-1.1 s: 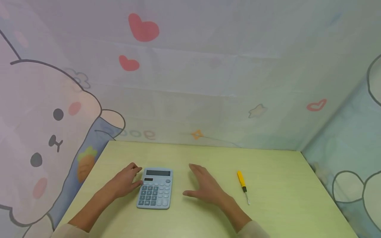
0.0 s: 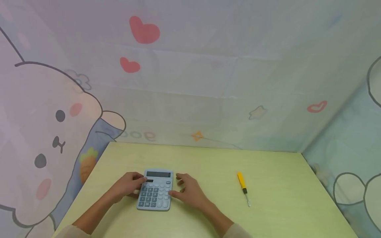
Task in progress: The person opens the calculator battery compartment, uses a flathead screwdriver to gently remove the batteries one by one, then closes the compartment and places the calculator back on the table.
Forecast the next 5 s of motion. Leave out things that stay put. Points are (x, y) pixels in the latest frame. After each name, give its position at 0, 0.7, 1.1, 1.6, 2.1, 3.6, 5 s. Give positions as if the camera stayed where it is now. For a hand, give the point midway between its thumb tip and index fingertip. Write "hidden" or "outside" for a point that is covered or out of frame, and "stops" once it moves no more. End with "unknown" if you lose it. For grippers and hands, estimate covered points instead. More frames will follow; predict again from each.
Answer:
light blue calculator: (156, 190) (156, 190) (157, 189) (166, 186) (181, 180) (201, 179) (204, 173)
left hand: (148, 175) (147, 177) (148, 176) (157, 173) (170, 169) (189, 168) (193, 161)
right hand: (172, 179) (169, 182) (171, 180) (179, 176) (192, 171) (211, 168) (214, 163)

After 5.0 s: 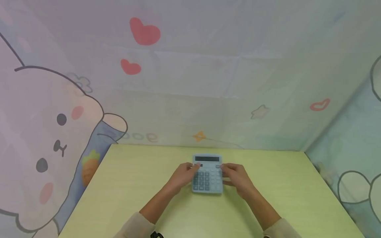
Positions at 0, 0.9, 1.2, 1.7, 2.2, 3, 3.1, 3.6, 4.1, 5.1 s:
light blue calculator: (207, 174) (208, 169) (209, 168) (209, 168) (209, 166) (210, 163) (210, 162) (211, 162) (211, 163) (208, 168)
right hand: (217, 163) (219, 161) (220, 158) (221, 157) (222, 157) (222, 157) (222, 157) (222, 158) (222, 160) (219, 165)

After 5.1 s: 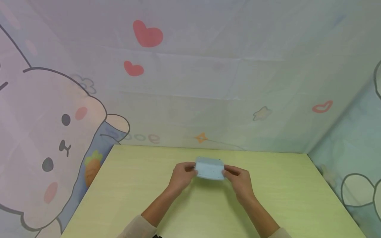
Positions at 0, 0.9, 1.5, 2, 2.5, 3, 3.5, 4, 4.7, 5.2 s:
light blue calculator: (210, 169) (210, 172) (209, 176) stops
light blue battery cover: hidden (211, 172) (210, 177) (210, 178) stops
left hand: (195, 165) (195, 169) (196, 171) stops
right hand: (220, 166) (221, 166) (220, 172) (220, 173) stops

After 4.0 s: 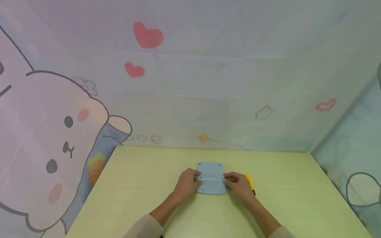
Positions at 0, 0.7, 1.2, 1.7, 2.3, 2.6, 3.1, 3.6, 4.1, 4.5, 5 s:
left hand: (199, 174) (199, 174) (199, 174) (203, 172) (206, 174) stops
right hand: (221, 174) (220, 174) (219, 174) (217, 171) (210, 173) stops

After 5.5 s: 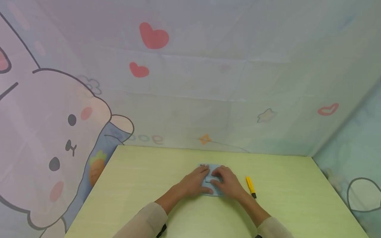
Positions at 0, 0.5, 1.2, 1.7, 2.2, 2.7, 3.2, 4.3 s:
light blue battery cover: (210, 180) (210, 180) (209, 180) (210, 179) (212, 177) (214, 178) (215, 178) (219, 177)

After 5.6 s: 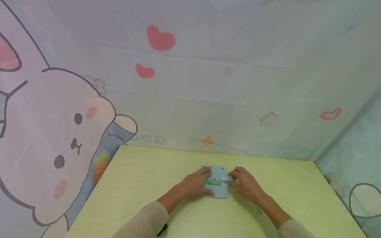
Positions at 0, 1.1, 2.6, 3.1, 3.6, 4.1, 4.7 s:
light blue battery cover: (227, 178) (231, 179) (233, 183) stops
right hand: (224, 176) (227, 176) (230, 179) stops

